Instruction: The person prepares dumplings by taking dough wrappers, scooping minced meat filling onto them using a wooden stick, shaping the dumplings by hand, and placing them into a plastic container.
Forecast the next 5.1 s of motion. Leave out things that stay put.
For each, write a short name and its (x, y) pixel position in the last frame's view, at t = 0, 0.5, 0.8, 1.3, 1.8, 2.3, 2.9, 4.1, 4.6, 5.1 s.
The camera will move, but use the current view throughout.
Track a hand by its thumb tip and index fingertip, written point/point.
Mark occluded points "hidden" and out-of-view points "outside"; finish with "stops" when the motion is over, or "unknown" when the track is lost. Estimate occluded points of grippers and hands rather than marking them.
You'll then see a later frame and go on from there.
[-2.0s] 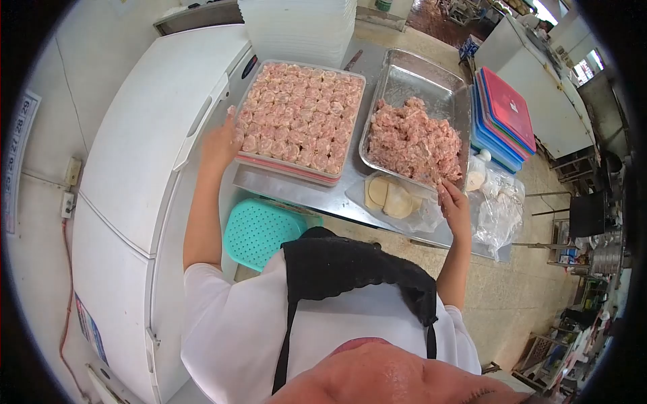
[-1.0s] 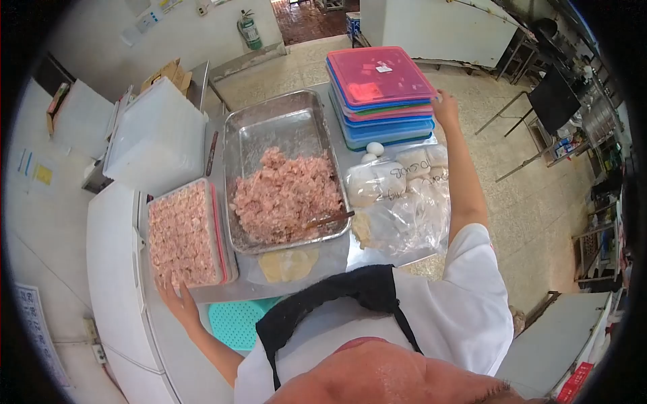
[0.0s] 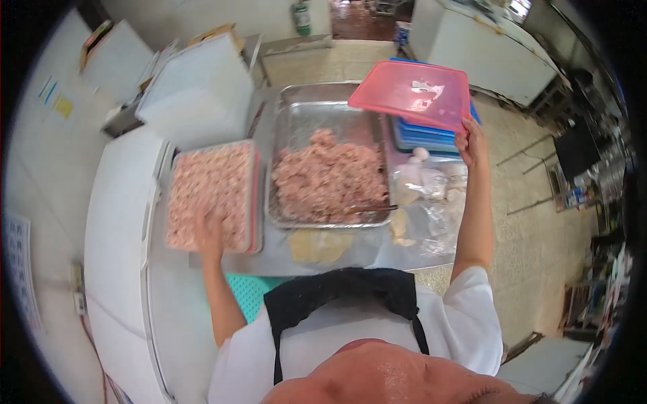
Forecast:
red plastic lid: (414, 94) (213, 193) (211, 195) (216, 198) (222, 199) (209, 195) stops
wooden spreading stick: (372, 209) (372, 209) (372, 209) (372, 209) (372, 209) (372, 209) (372, 209) (372, 209) (372, 209) (352, 207)
left hand: (217, 214)/(209, 198) (163, 199)/(162, 190) (164, 191)/(165, 186) (163, 183)/(166, 180) (188, 146)/(187, 150) (160, 211)/(161, 203) (159, 217)/(156, 206) (309, 219)/(305, 208) (332, 248)/(328, 242) (324, 246)/(322, 238)
right hand: (464, 119)/(460, 114) (251, 228)/(252, 221) (229, 197)/(240, 192) (227, 161)/(235, 140) (226, 162)/(238, 139) (216, 260)/(200, 229) (191, 263)/(179, 248) (425, 272)/(436, 273) (435, 263)/(443, 261) (370, 203)/(369, 200)

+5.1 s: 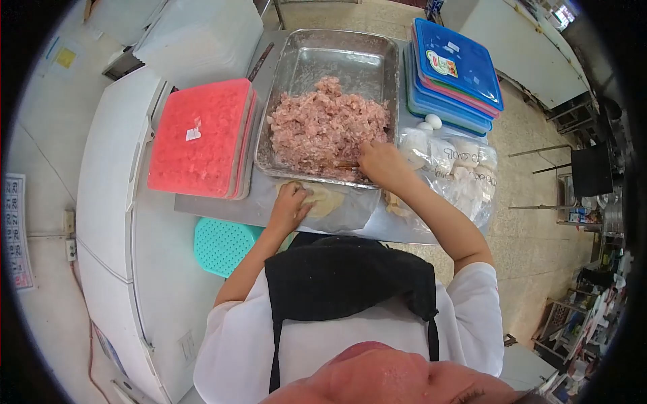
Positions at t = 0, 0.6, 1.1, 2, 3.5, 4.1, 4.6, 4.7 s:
wooden spreading stick: (349, 164) (375, 163) (371, 163) (362, 132) (335, 149) (365, 121) (335, 135) (348, 117)
round dumpling wrapper: (306, 194) (291, 190) (321, 198) (331, 137) (302, 146) (299, 130) (314, 123) (310, 119)
left hand: (312, 201)/(311, 193) (291, 187)/(295, 179) (330, 201)/(339, 194) (313, 117)/(330, 112) (314, 158)/(324, 131) (312, 146)/(306, 105) (324, 139)/(323, 116) (325, 134)/(312, 98)
right hand: (368, 163)/(368, 159) (384, 163)/(387, 162) (381, 165)/(391, 168) (368, 133)/(361, 143) (357, 161)/(351, 153) (398, 140)/(394, 133) (378, 150)/(376, 138) (387, 136)/(383, 125)

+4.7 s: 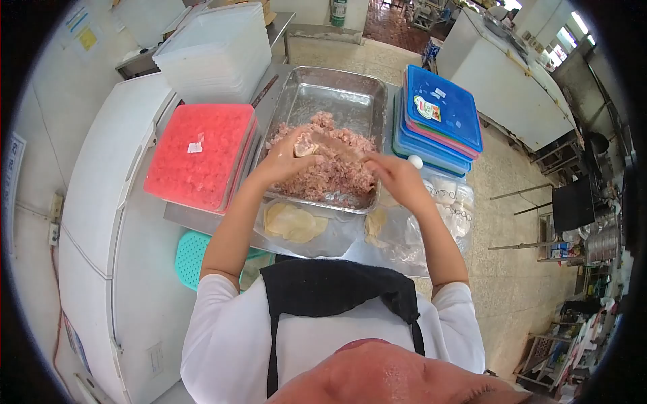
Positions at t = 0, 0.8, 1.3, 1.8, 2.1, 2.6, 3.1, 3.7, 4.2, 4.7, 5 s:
wooden spreading stick: (339, 147) (298, 148) (370, 177) (379, 173) (384, 171) (343, 152) (361, 163) (381, 166) (377, 169) (357, 188) (381, 180)
clear plastic container: (207, 32) (207, 32) (200, 33) outside (193, 64) (193, 144) stops
round dumpling wrapper: (305, 146) (270, 128) (217, 44) (186, 5) (190, 105) (203, 207) (206, 206) (197, 202) (230, 104) (240, 105) (241, 105)
left hand: (317, 161)/(309, 128) (273, 143)/(273, 130) (221, 45)/(217, 42) (190, 0)/outside (194, 100)/(191, 98) (207, 203)/(199, 196) (211, 202)/(201, 193) (210, 195)/(194, 185) (236, 110)/(230, 90) (240, 111)/(241, 82) (256, 186)/(265, 168)
right hand: (370, 165)/(368, 156) (327, 173)/(331, 162) (378, 208)/(376, 202) unknown

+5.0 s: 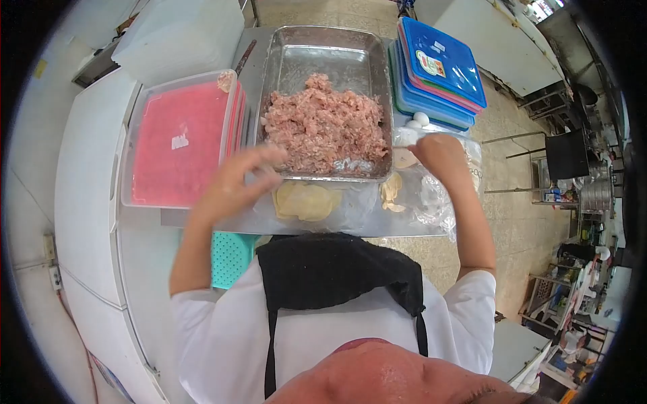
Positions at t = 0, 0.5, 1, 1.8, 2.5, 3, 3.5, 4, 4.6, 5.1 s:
wooden spreading stick: (401, 147) (367, 169) (350, 166) (363, 138) (332, 135) (370, 142) (343, 137) (373, 132) (357, 142) (251, 149)
round dumpling wrapper: hidden (322, 197) (295, 190) (297, 147) (298, 122) (310, 115) (308, 138) (321, 149) (287, 131) (234, 136)
left hand: (275, 181)/(280, 157) (317, 206)/(317, 195) (286, 193)/(291, 183) (288, 140)/(295, 133) (257, 102)/(295, 95) (323, 137)/(309, 89) (321, 148)/(311, 133) (335, 162)/(334, 130) (299, 152)/(299, 120) (247, 157)/(247, 134)
right hand: (412, 151)/(424, 154) (378, 176)/(380, 178) (363, 168)/(374, 171) (372, 149)/(367, 155) (371, 156)/(367, 139) (381, 148)/(370, 142) (377, 147)/(370, 134) (405, 152)/(396, 145) (378, 154)/(379, 147) (299, 171)/(301, 154)

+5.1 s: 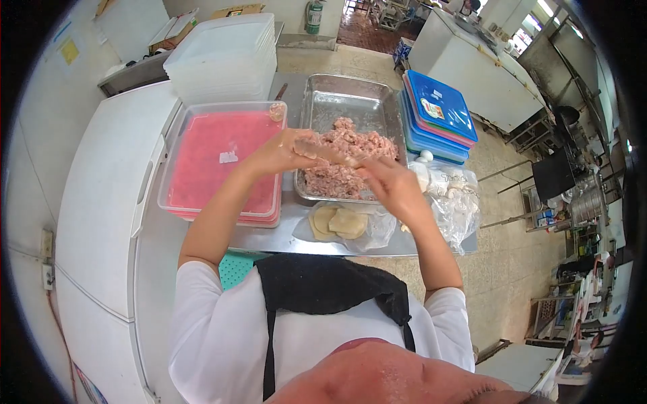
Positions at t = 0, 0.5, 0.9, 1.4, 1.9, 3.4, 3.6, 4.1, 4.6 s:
wooden spreading stick: (328, 155) (379, 170) (397, 178) (404, 184) (395, 201) (370, 169) (368, 153) (369, 157) (376, 165)
round dumpling wrapper: (305, 147) (251, 115) (265, 112) stops
round dumpling wrapper: hidden hidden hidden (367, 215) (360, 218) (349, 147) (351, 147) (343, 161) (349, 156)
left hand: (317, 165)/(315, 148) (252, 123)/(248, 101) (267, 111)/(257, 81) (342, 178)/(339, 161) (348, 217)/(345, 213) (321, 128)/(334, 126) (333, 132)/(340, 130) (315, 144)/(331, 142) (329, 139)/(343, 137)
right hand: (366, 171)/(365, 161) (393, 195)/(392, 189) (408, 196)/(405, 191) (408, 188)/(411, 190) (406, 199)/(407, 200) (391, 182)/(392, 179) (390, 170)/(389, 164) (394, 174)/(393, 168) (405, 172)/(399, 165)

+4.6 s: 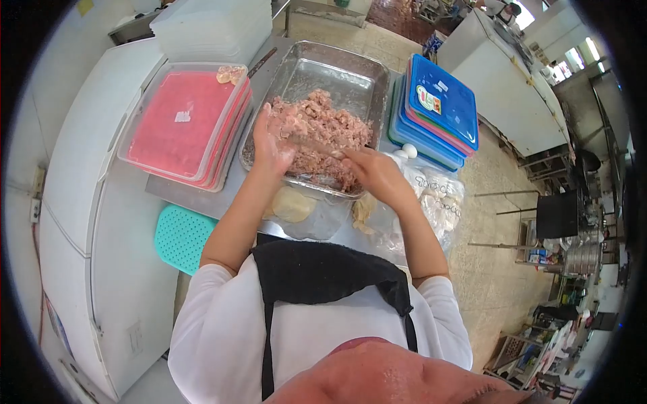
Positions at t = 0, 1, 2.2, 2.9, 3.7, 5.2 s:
wooden spreading stick: (315, 146) (332, 148) (249, 129) (340, 179) (348, 182) (300, 141)
round dumpling wrapper: (284, 131) (294, 142) (189, 107) (215, 75) stops
round dumpling wrapper: hidden hidden (289, 204) (289, 204) (296, 203) (279, 133)
left hand: (269, 109)/(292, 109) (300, 153)/(296, 139) (197, 129)/(203, 112) (219, 77)/(210, 50) (292, 211)/(294, 199) (257, 118)/(277, 114)
right hand: (349, 161)/(347, 151) (351, 159)/(351, 153) (264, 153)/(272, 140) (344, 192)/(348, 193) (362, 179)/(365, 182) (308, 155)/(309, 158)

